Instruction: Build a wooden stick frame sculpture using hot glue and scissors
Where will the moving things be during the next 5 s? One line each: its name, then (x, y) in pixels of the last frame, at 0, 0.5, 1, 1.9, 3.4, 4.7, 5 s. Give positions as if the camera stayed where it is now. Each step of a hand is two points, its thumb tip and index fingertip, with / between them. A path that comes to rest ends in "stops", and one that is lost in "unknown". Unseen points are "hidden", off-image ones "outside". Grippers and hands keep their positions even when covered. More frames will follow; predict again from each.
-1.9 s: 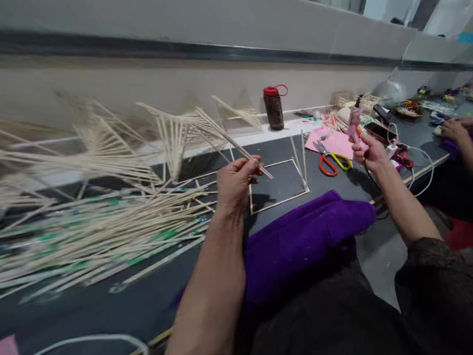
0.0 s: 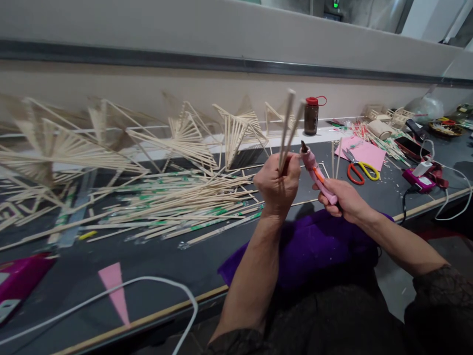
pink hot glue gun: (315, 170) (324, 189) (329, 188) (305, 137) (287, 142) (311, 139) (308, 141)
pair of thin wooden sticks: (287, 140) (286, 120) (284, 104) (277, 144) (272, 154) (265, 153) (267, 154)
right hand: (320, 178)/(315, 189) (335, 194)/(323, 206) (338, 192)/(328, 204) (310, 149)/(309, 154) (310, 153)/(306, 163) (305, 163)/(313, 162) (298, 164)/(308, 163)

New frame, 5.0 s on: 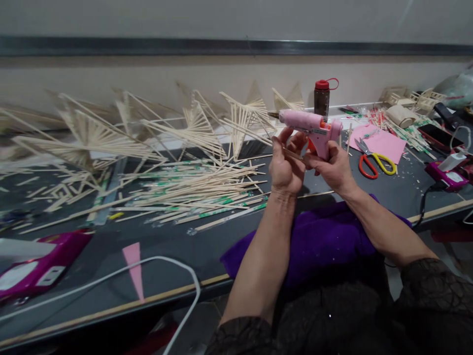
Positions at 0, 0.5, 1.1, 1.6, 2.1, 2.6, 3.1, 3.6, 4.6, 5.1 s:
pink hot glue gun: (312, 127) (315, 124) (325, 123) (330, 119) (324, 121) (316, 127) (335, 116) (325, 124) (329, 119) (317, 133)
pair of thin wooden sticks: (268, 142) (270, 144) (268, 142) (266, 131) (243, 142) (237, 140) (286, 135) (287, 137) (270, 131) (237, 136)
left hand: (271, 130)/(290, 128) (271, 131)/(292, 127) (290, 130)/(304, 141) (299, 138)/(297, 138) (253, 134)/(254, 136) (252, 132)/(256, 135) (307, 140)/(308, 144) (304, 137)/(304, 142) (294, 132)/(293, 138) (262, 126)/(262, 133)
right hand: (300, 154)/(312, 153) (304, 153)/(312, 152) (308, 153)/(314, 153) (313, 149)/(318, 147) (320, 141)/(321, 147) (315, 153)/(315, 148) (322, 142)/(319, 141) (311, 151)/(308, 146) (323, 141)/(316, 142) (319, 150)/(313, 155)

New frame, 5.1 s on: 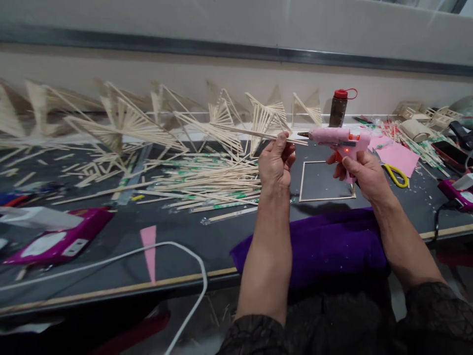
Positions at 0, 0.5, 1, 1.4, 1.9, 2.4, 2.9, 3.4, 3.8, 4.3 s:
left hand: (286, 128)/(285, 135) (276, 127)/(279, 133) (278, 128)/(280, 135) (280, 127)/(282, 135) (278, 129)/(279, 133) (280, 128)/(280, 133) (278, 131)/(280, 134) stops
right hand: (341, 156)/(332, 160) (337, 154)/(337, 167) (335, 156)/(341, 170) (336, 156)/(340, 169) (334, 158)/(340, 171) (335, 158)/(339, 169) (335, 156)/(341, 170) stops

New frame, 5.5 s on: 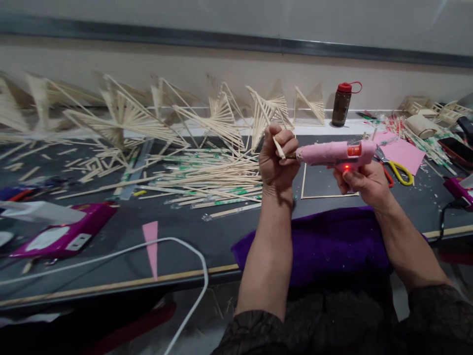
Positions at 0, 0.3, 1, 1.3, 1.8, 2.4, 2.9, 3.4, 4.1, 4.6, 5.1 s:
pink hot glue gun: (337, 155) (339, 156) (346, 145) (346, 144) (345, 141) (344, 141) (342, 141) (340, 143) (359, 143) (450, 132) (421, 148)
pair of thin wooden sticks: (275, 142) (272, 145) (264, 127) (265, 126) (259, 125) (256, 126) (254, 127) (251, 125) (250, 128) (257, 125) (263, 124)
left hand: (261, 124)/(275, 129) (250, 123)/(273, 127) (264, 122)/(273, 117) (269, 122)/(275, 120) (270, 121)/(270, 110) (272, 123)/(272, 118) (274, 119)/(278, 125) (274, 116)/(280, 124) (274, 122)/(275, 127) (286, 125)/(286, 129) (291, 126)/(290, 130)
right hand: (343, 174)/(340, 179) (343, 177)/(340, 181) (345, 165)/(341, 171) (344, 163)/(336, 168) (344, 159)/(346, 173) (340, 158)/(339, 165) (340, 160)/(338, 167) (339, 158)/(337, 162) (354, 161)/(347, 164) (444, 134)/(429, 140) (424, 152)/(420, 147)

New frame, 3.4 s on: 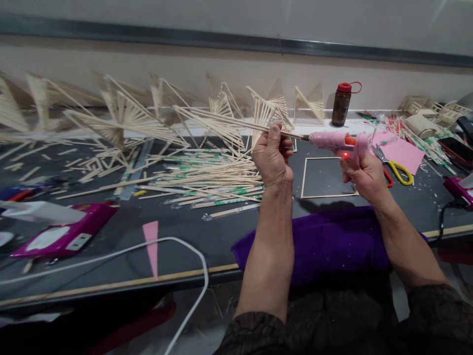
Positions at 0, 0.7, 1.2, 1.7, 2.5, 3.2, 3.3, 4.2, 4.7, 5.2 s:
pink hot glue gun: (340, 143) (359, 143) (453, 131) (424, 148) (409, 150) (405, 155) (405, 154) (401, 151) stops
pair of thin wooden sticks: (251, 125) (250, 128) (257, 124) (263, 124) (276, 128) (302, 112) (303, 112) (325, 130) (324, 124) (312, 128)
left hand: (274, 116)/(280, 124) (274, 121)/(275, 127) (286, 125)/(286, 129) (291, 126)/(290, 130) (297, 127)/(297, 133) (319, 138)/(319, 141) (319, 141)/(320, 143) (330, 176)/(326, 178) (319, 150)/(320, 146) unknown
right hand: (338, 158)/(337, 162) (354, 161)/(347, 164) (444, 134)/(429, 140) (423, 152)/(419, 147) (408, 163)/(410, 156) (408, 165)/(413, 166) (409, 166)/(415, 167) (317, 152)/(314, 158) (320, 135)/(322, 145) (311, 138)/(311, 143)

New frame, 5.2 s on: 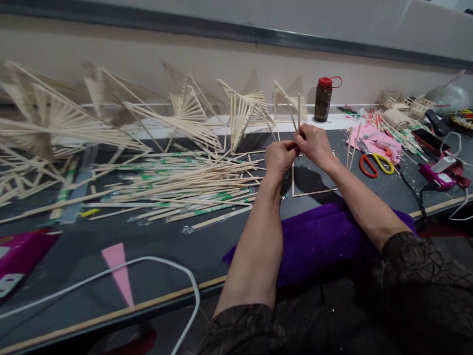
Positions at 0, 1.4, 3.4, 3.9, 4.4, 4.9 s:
pair of thin wooden sticks: (296, 124) (296, 119) (291, 126) (290, 126) (289, 126) (287, 128)

